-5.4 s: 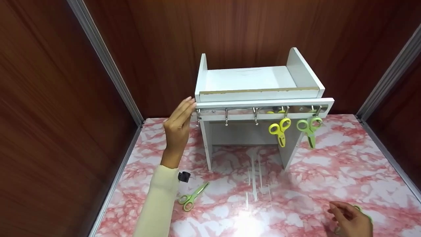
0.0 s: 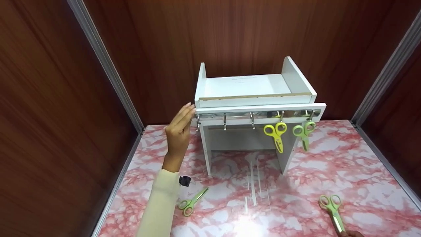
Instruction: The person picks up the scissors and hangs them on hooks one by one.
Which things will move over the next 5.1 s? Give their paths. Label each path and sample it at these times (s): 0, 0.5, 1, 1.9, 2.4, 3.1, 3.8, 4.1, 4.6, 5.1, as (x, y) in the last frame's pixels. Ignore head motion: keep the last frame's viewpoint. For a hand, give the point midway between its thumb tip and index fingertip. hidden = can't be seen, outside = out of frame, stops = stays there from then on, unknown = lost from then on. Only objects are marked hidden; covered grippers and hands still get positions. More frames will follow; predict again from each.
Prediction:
light green scissors: hidden hidden (317, 198) (300, 190) (295, 182) (292, 172) (284, 166) (284, 166) (284, 163) (280, 158)

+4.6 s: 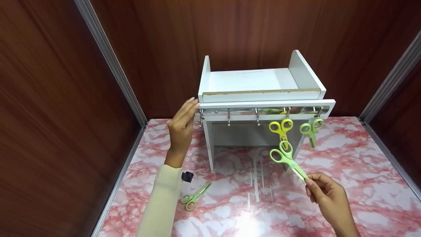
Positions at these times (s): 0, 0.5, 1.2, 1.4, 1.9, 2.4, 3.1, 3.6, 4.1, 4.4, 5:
light green scissors: (289, 161) (285, 155) (281, 152) (279, 152) (275, 149) (270, 146) (265, 142) (263, 140) stops
right hand: (308, 176) (305, 171) (300, 167) (299, 167) (294, 165) (290, 161) (284, 157) (281, 155) (280, 155) (280, 154) (275, 156)

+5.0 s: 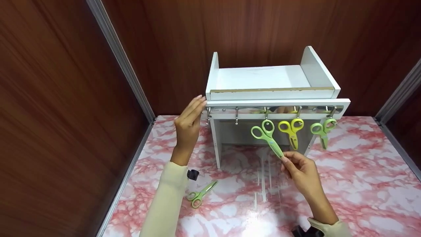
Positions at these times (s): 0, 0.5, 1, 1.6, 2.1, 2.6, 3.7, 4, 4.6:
white slotted sliding rail: (276, 109) (276, 109) (276, 109) (276, 109) (276, 109) (276, 109) (275, 109) (272, 109) (267, 109)
right hand: (284, 156) (281, 153) (279, 152) (278, 152) (290, 153) (310, 145) (349, 105) (347, 101) (342, 99)

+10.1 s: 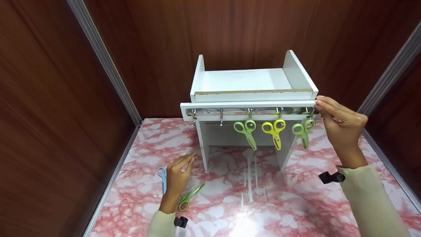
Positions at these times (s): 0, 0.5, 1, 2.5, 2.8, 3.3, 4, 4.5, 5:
left hand: (198, 154) (204, 166) (202, 176) (197, 192) (200, 195) (204, 198) (193, 200) (196, 205) (194, 204)

